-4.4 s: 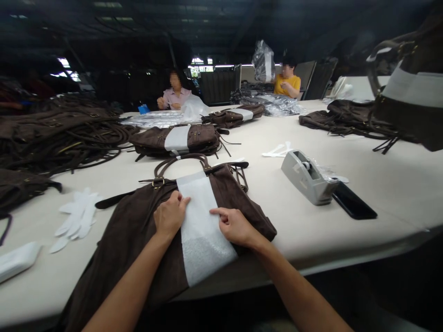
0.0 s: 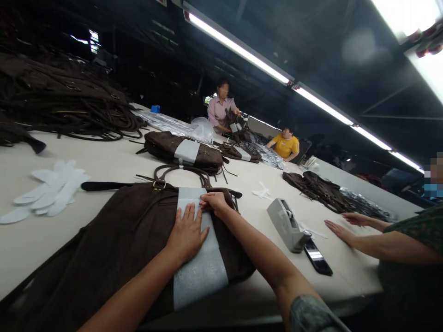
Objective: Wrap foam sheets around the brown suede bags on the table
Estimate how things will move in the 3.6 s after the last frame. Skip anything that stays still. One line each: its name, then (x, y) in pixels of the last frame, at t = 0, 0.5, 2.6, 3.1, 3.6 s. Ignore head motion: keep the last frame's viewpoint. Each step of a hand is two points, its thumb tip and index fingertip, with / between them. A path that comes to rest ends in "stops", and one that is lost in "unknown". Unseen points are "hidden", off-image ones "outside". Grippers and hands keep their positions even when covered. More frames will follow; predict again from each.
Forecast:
right hand: (198, 195)/(200, 197) (198, 203)/(206, 206) (318, 232)/(318, 239) (313, 243)/(309, 248) (312, 246)/(307, 251)

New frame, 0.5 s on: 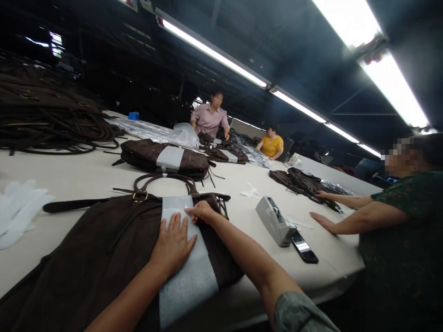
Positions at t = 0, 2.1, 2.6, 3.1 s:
right hand: (185, 211)/(192, 213) (302, 224)/(302, 231) (299, 235)/(295, 240) (297, 238)/(293, 244)

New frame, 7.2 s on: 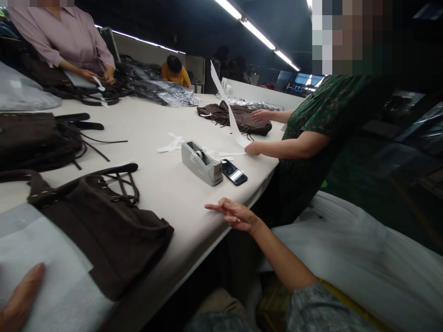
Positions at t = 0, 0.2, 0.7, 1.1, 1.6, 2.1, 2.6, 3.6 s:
right hand: (222, 200)/(224, 206) (226, 208)/(223, 214) (228, 214)/(218, 217) (237, 231)/(236, 236) (238, 242)/(237, 245) (183, 238)/(167, 232) outside (33, 240)/(61, 241)

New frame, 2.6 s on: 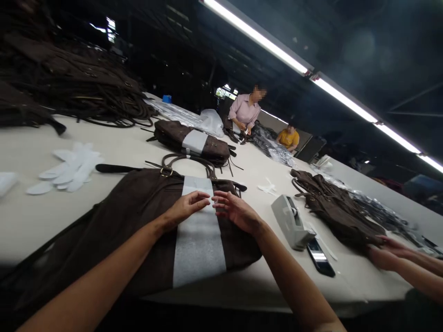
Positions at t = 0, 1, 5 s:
left hand: (210, 204)/(211, 200) (198, 195)/(194, 199) unknown
right hand: (228, 193)/(215, 193) (227, 202)/(225, 209) (299, 214)/(292, 204)

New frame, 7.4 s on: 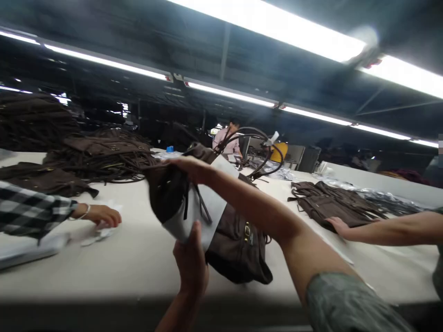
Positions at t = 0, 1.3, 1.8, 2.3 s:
brown suede bag with white foam wrap: (208, 217) (197, 242) (188, 242) (199, 246)
left hand: (198, 221)/(196, 220) (143, 248)/(145, 243) unknown
right hand: (159, 171)/(158, 179) (199, 270)/(199, 278) (172, 275)/(180, 283) (196, 273)/(200, 283)

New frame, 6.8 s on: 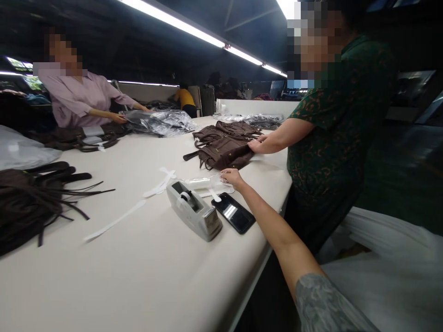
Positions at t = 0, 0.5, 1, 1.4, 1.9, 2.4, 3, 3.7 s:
clear plastic pack of tape rolls: (216, 184) (198, 186) (126, 230) outside outside outside outside outside
right hand: (221, 177)/(217, 175) (207, 192)/(199, 183) (146, 240)/(126, 215) outside outside outside unknown

